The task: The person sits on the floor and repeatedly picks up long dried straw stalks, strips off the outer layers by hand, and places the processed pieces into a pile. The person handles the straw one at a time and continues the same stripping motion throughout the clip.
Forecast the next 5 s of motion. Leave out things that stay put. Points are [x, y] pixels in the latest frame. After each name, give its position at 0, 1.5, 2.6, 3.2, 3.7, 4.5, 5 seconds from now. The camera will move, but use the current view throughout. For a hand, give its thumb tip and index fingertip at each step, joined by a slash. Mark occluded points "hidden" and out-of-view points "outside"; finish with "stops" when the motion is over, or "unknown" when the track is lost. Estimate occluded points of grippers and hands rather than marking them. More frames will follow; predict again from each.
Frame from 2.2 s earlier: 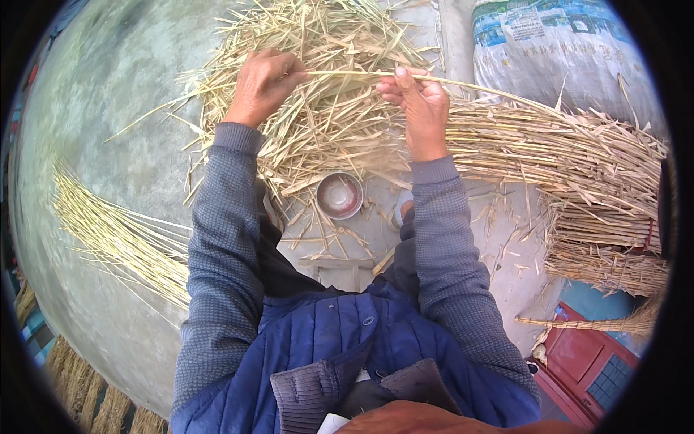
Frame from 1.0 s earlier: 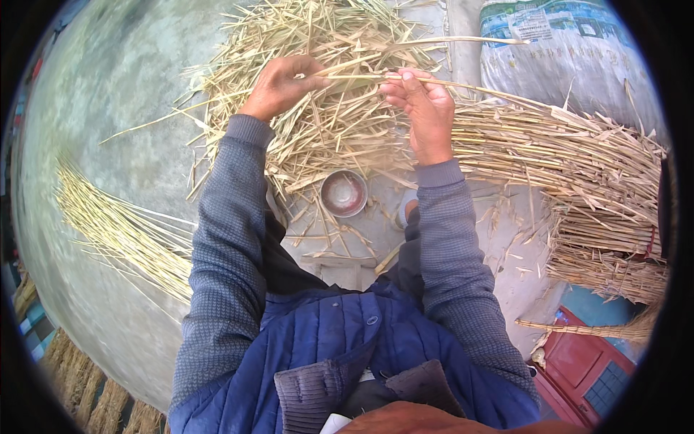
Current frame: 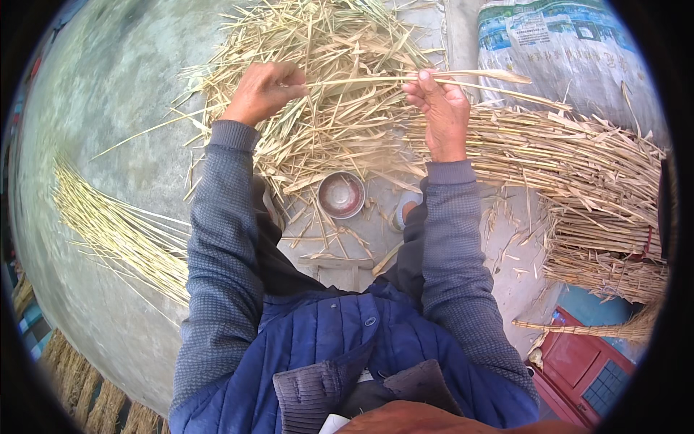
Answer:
long dried straw stalk: [331, 82] [305, 83] [293, 91] [279, 89] [268, 72] [249, 86] [224, 99]
left hand: [316, 86]/[306, 81] [299, 87]/[290, 85] [341, 85]/[336, 74] [335, 80]/[326, 80] [276, 77]/[269, 77] [295, 79]/[283, 80] [318, 92]/[304, 85]
right hand: [421, 73]/[418, 71] [419, 78]/[412, 71] [409, 74]/[403, 69] [419, 69]/[417, 79] [445, 74]/[449, 70] [402, 65]/[397, 71] [399, 76]/[394, 65]

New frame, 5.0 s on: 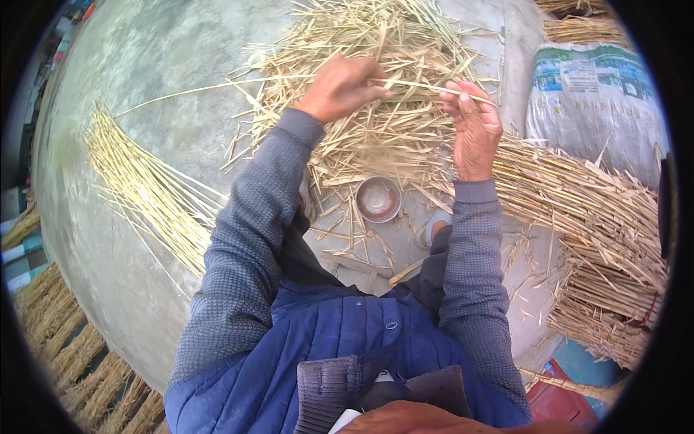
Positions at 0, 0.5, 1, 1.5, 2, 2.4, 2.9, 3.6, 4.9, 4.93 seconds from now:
long dried straw stalk: [298, 77] [246, 88] [251, 90] [187, 181] [157, 225] hidden hidden hidden hidden hidden
long dried straw stalk: hidden hidden hidden hidden hidden hidden [575, 188] [549, 138] [538, 131] [538, 132]
left hand: [387, 93]/[376, 83] [396, 93]/[389, 93] [395, 105]/[396, 102] [253, 193]/[249, 194] [176, 266]/[173, 256] [234, 181]/[231, 172] [415, 158]/[413, 149] [377, 117]/[378, 96] [414, 113]/[410, 106] [414, 113]/[410, 107]
right hand: [465, 96]/[462, 85] [448, 91]/[445, 90] [457, 99]/[448, 113] [474, 111]/[469, 119] [454, 128]/[467, 116] [531, 152]/[536, 152] [538, 161]/[546, 160] [565, 137]/[565, 138] [500, 116]/[501, 112] [498, 116]/[499, 112]

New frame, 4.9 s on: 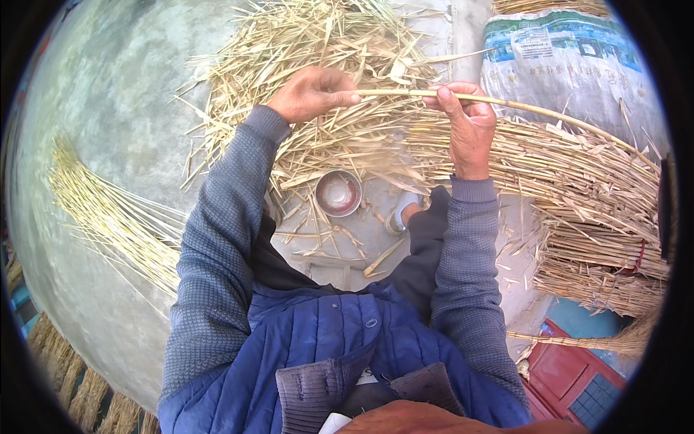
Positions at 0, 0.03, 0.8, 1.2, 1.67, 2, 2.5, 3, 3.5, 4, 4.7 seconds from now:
long dried straw stalk: [488, 100] [489, 101] [480, 99] [478, 98] [483, 89] [464, 94] [452, 93] [451, 88] [462, 92] [461, 84] [498, 92]
left hand: [355, 102]/[351, 95] [355, 102]/[352, 97] [268, 49]/[270, 52] [316, 76]/[305, 63] [282, 91]/[279, 87] [357, 103]/[353, 85] [356, 97]/[353, 89] [327, 94]/[326, 83] [271, 47]/[272, 48] [318, 91]/[310, 86] [343, 90]/[343, 84]
right hand: [445, 90]/[446, 87] [442, 91]/[444, 87] [437, 94]/[438, 90] [399, 87]/[399, 87] [460, 83]/[454, 79] [411, 86]/[405, 84] [400, 86]/[397, 83] [420, 81]/[418, 76] [427, 82]/[424, 80] [409, 78]/[402, 75] [384, 86]/[384, 82]

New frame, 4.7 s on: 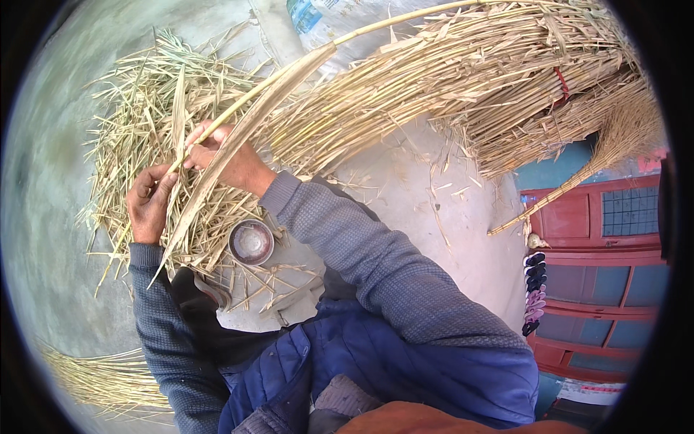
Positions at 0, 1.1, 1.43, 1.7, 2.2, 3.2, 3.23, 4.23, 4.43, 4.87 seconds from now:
long dried straw stalk: [293, 67] [223, 126] [215, 119] [222, 110] [207, 132] [212, 136] [211, 138] [205, 132] stops
left hand: [171, 177]/[170, 170] [105, 182]/[108, 182] [155, 185]/[144, 177] [149, 190]/[142, 193] [175, 180]/[170, 177] [168, 197]/[164, 192] [168, 199]/[165, 192] [164, 192]/[159, 190] [152, 199]/[153, 200] [134, 179]/[124, 178]
right hand: [189, 153]/[189, 148] [217, 121]/[214, 123] [209, 118]/[208, 121] [211, 110]/[210, 112] [201, 126]/[203, 128] [217, 120]/[219, 123] [217, 120]/[219, 123] [212, 117]/[211, 116] [216, 115]/[214, 112] [203, 129]/[202, 129]

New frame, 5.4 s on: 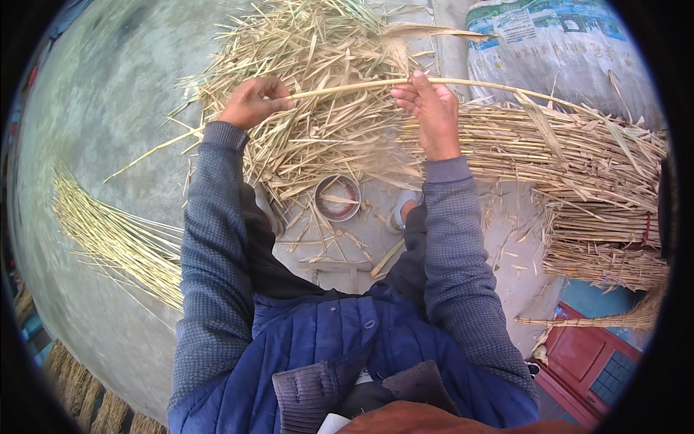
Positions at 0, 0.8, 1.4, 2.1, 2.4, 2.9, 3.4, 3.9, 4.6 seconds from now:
long dried straw stalk: [374, 84] [374, 88] [358, 80] [357, 84] [363, 85] [350, 89] [340, 88] [345, 85] [335, 81]
left hand: [298, 103]/[290, 99] [306, 77]/[292, 68] [306, 99]/[298, 95] [330, 98]/[323, 92] [314, 87]/[308, 85] [313, 82]/[303, 75] [328, 103]/[317, 95] [347, 92]/[340, 85] [272, 49]/[262, 48]
right hand: [416, 72]/[405, 80] [395, 79]/[386, 87] [418, 73]/[413, 70] [412, 76]/[408, 75] [408, 76]/[405, 78] [386, 82]/[381, 81] [398, 76]/[390, 76] [401, 76]/[387, 75] [435, 81]/[428, 80]

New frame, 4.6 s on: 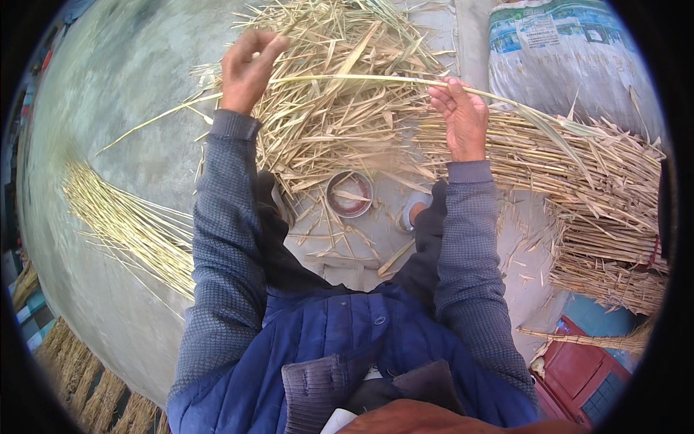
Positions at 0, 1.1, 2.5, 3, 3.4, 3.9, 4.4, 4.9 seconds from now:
long dried straw stalk: [352, 77] [339, 73] [326, 80] [343, 83] [336, 72] [280, 94] [275, 86] [265, 101]
left hand: [288, 41]/[277, 40] [295, 78]/[287, 76] [355, 83]/[348, 80] [356, 93]/[346, 88] [356, 71]/[351, 72] [362, 87]/[352, 88] [346, 80]/[339, 78] [359, 101]/[350, 95]
right hand: [455, 83]/[448, 81] [423, 81]/[417, 71] [403, 81]/[395, 77] [432, 81]/[424, 82] [428, 83]/[413, 81] [410, 85]/[417, 97] [413, 69]/[407, 65] [398, 85]/[398, 85]

